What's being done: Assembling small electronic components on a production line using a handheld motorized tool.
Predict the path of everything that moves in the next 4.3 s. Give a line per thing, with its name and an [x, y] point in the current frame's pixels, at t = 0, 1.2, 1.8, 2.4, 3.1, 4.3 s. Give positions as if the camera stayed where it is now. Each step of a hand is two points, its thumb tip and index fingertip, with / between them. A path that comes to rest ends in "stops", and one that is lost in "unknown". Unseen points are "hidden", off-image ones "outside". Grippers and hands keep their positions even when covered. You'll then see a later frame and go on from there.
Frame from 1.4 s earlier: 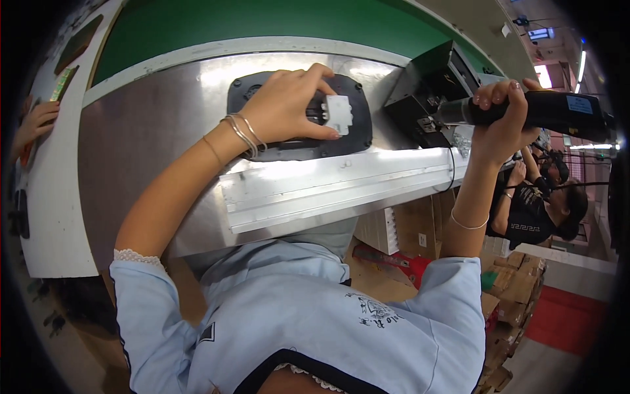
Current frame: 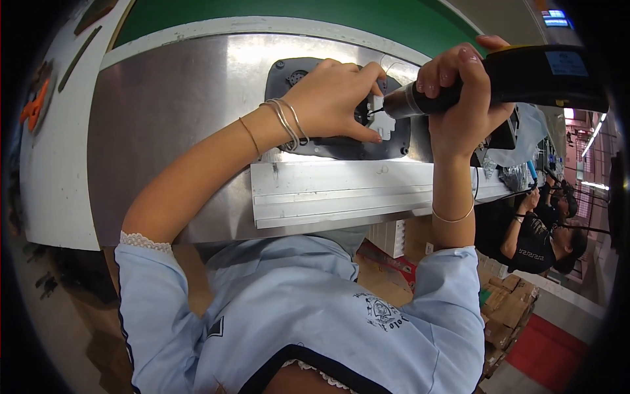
black electric screwdriver: [497, 81] [518, 109] [505, 167] [502, 191] [498, 197] [471, 192]
black base with white module: [340, 108] [350, 106] [365, 108] [387, 13] [405, 29] [405, 29]
left hand: [376, 137]/[380, 82] [361, 141]/[371, 82] [349, 128]/[368, 84] [390, 25]/[409, 1] [143, 113]/[137, 78] [152, 76]/[144, 57]
right hand: [464, 54]/[474, 30] [457, 84]/[485, 70] [470, 157]/[487, 146] [470, 170]/[487, 163] [488, 175]/[502, 165] [502, 175]/[503, 175]

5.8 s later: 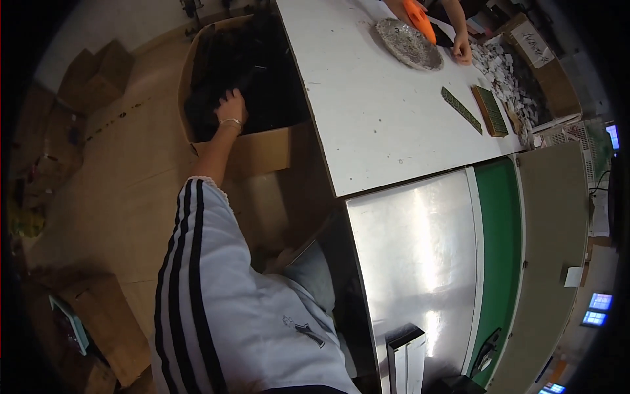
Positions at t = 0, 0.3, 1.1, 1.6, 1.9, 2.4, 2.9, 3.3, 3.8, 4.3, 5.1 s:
stack of black plastic panels: hidden hidden [218, 43] [224, 42] [216, 6] [383, 140] [388, 116] [385, 117] [398, 118] [390, 115] [390, 115]
left hand: [240, 106]/[232, 92] [218, 67]/[219, 52] [232, 59]/[224, 50] [209, 52]/[205, 52] [200, 30]/[192, 27] [318, 112]/[323, 109] [320, 91]/[331, 89] [318, 108]/[325, 102] [328, 98]/[340, 74] [283, 72]/[274, 59] [282, 29]/[266, 28]
right hand: outside outside outside outside outside outside outside outside outside outside [520, 257]/[532, 264]

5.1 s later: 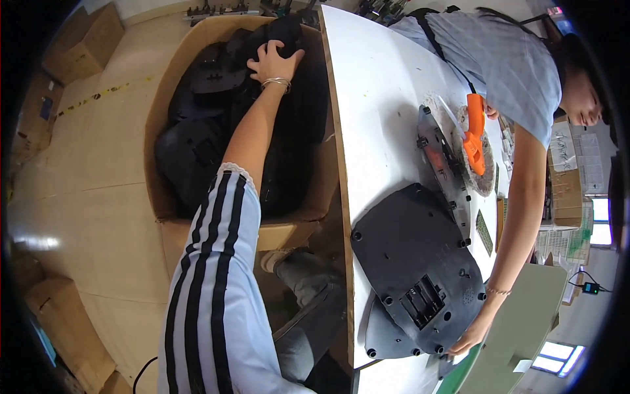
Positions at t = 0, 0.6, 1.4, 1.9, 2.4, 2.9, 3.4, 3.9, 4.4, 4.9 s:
black plastic panel: [276, 41] [287, 35] outside [405, 95] [458, 122] stops
stack of black plastic panels: hidden hidden hidden hidden [254, 156] [262, 137] [185, 115] [421, 150] [434, 164] [480, 276]
left hand: [301, 55]/[281, 47] [295, 47]/[285, 47] outside [386, 41]/[354, 25] [273, 145]/[236, 116] [276, 138]/[259, 116] [155, 116]/[137, 87] [414, 82]/[395, 84] [432, 114]/[405, 117] [431, 373]/[447, 371]
right hand: outside [553, 245]/[569, 247] outside outside outside outside outside outside outside outside

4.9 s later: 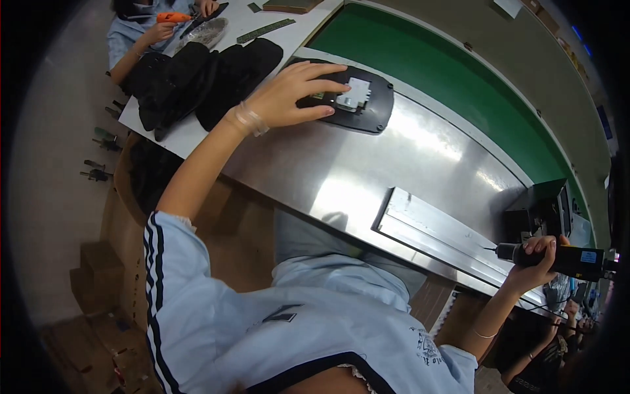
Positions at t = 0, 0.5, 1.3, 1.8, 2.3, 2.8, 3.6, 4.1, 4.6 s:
black electric screwdriver: [555, 259] [558, 271] [581, 244] [570, 206] [563, 195] [581, 245] [583, 243] [568, 205] [562, 198]
black base with white module: [340, 96] [383, 122] [444, 180] [448, 189] stops
left hand: [324, 108]/[341, 87] [384, 136]/[400, 130] [455, 208]/[465, 200] [460, 216]/[471, 208] [458, 216]/[471, 207] [456, 210]/[471, 205] [461, 211]/[470, 202] stops
right hand: [551, 242]/[559, 234] [566, 258]/[575, 246] [582, 225]/[588, 221] [559, 188]/[568, 178] [551, 177]/[558, 167] [580, 226]/[593, 211] [581, 221]/[590, 212] [557, 189]/[564, 180] [544, 177]/[551, 170]

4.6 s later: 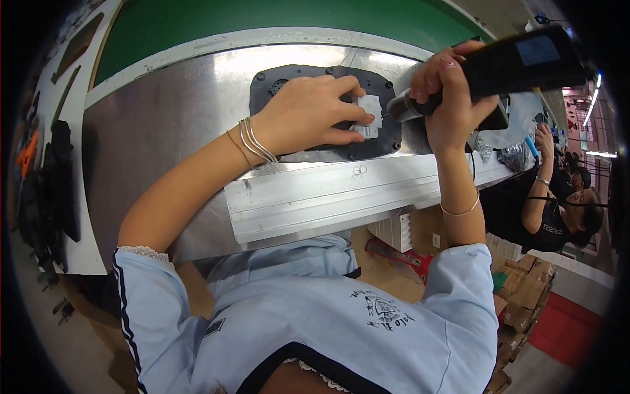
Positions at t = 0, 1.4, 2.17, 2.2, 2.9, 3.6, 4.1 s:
black electric screwdriver: [484, 75] [493, 59] [451, 35] [450, 32] [545, 112] [498, 64] [472, 55]
left hand: [358, 139]/[363, 123] [363, 138]/[366, 74] [364, 138]/[365, 76] [363, 137]/[364, 76] [355, 134]/[353, 77] [361, 133]/[357, 80] [362, 135]/[360, 82]
right hand: [445, 57]/[453, 44] [459, 39]/[466, 14] [403, 26]/[412, 15] [402, 23]/[410, 12] [533, 93]/[539, 85] [456, 44]/[465, 26] [420, 42]/[431, 28]

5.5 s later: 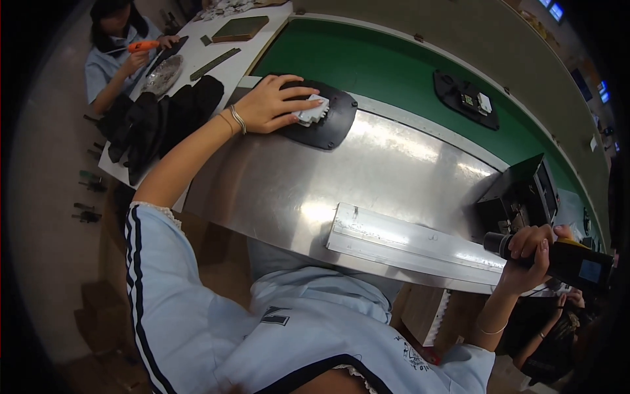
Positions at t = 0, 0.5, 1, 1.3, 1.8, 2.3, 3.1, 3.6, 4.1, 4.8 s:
black electric screwdriver: [551, 258] [577, 242] [584, 223] [577, 215] [555, 206] [580, 222] [560, 206] [514, 150] [505, 144] [563, 203]
black base with white module: [300, 112] [390, 175] [397, 181] [397, 179] [389, 175] [392, 175] [391, 176] [385, 175] [384, 175] [399, 179]
left hand: [295, 117]/[318, 103] [397, 201]/[422, 174] [418, 174]/[433, 151] [411, 187]/[429, 156] [403, 204]/[416, 178] [401, 204]/[413, 178] [403, 204]/[414, 177] [407, 207]/[416, 178] [406, 206]/[416, 180] [414, 206]/[423, 182]
right hand: [544, 243]/[556, 224] [574, 227]/[580, 210] [576, 207]/[583, 195] [566, 198]/[573, 191] [548, 193]/[556, 174] [573, 204]/[581, 194] [553, 188]/[560, 172] [493, 137]/[500, 121] [482, 132]/[490, 119] [556, 184]/[564, 160]

